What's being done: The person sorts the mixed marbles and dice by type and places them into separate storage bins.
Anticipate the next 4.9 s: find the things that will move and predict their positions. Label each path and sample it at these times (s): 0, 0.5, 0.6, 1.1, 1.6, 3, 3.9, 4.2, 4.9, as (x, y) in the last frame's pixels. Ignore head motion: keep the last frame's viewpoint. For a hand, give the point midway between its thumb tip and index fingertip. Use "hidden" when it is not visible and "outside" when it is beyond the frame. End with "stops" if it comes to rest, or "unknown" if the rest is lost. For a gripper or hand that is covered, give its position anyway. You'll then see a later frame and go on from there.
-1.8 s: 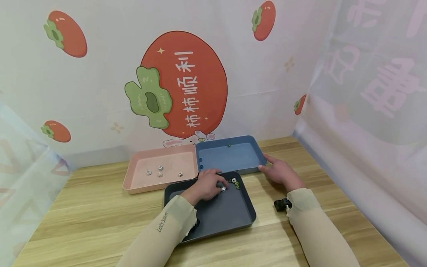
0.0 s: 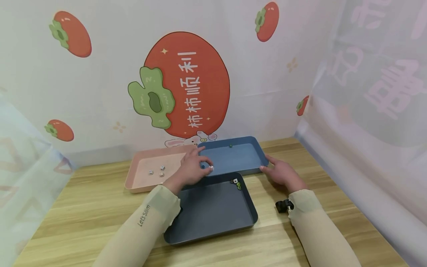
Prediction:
white die: (211, 168) (178, 146) (172, 146) (158, 152) (149, 164) stops
left hand: (212, 169) (177, 146) (172, 146) (158, 152) (150, 152) (220, 152) (239, 184) (240, 188) (242, 195)

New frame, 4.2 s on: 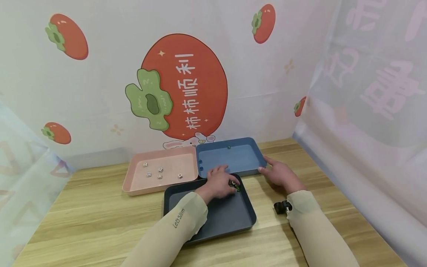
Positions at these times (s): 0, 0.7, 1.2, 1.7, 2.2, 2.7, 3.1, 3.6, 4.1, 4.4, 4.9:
green marble: (237, 186) hidden hidden (234, 185) (212, 149) (211, 150) (202, 164) stops
left hand: (238, 189) (240, 196) (237, 191) (234, 184) (213, 149) (211, 150) (207, 147) (208, 147) (227, 160) (232, 174) (231, 185)

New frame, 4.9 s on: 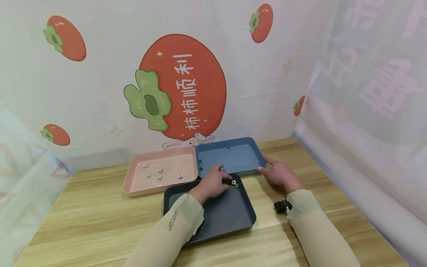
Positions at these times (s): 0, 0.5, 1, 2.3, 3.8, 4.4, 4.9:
dark glass marble: (230, 183) (230, 183) (229, 185) (218, 153) hidden hidden (201, 168)
left hand: (230, 185) (230, 188) (230, 189) (218, 155) (207, 148) (228, 165) (236, 182)

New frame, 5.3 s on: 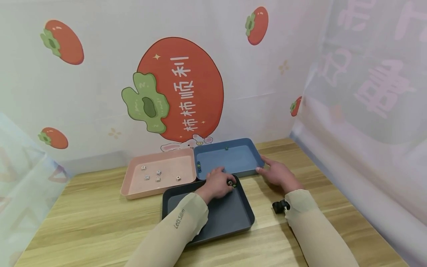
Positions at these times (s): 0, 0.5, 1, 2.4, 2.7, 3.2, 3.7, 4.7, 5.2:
green marble: (234, 186) (232, 187) hidden (216, 152) (208, 150) (203, 168) stops
left hand: (235, 187) (234, 191) (232, 190) (216, 153) (209, 150) (208, 148) (213, 151) (230, 175) (230, 185)

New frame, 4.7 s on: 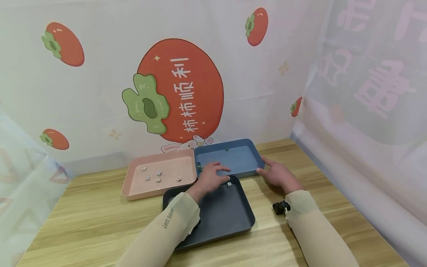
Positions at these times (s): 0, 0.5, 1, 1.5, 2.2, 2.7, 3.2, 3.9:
white die: (229, 184) (229, 184) (226, 186) (226, 188) (227, 189) (228, 185) (226, 174) (183, 153)
left hand: (230, 175) (230, 186) (228, 189) (229, 191) (228, 191) (229, 187) (226, 175) (182, 154)

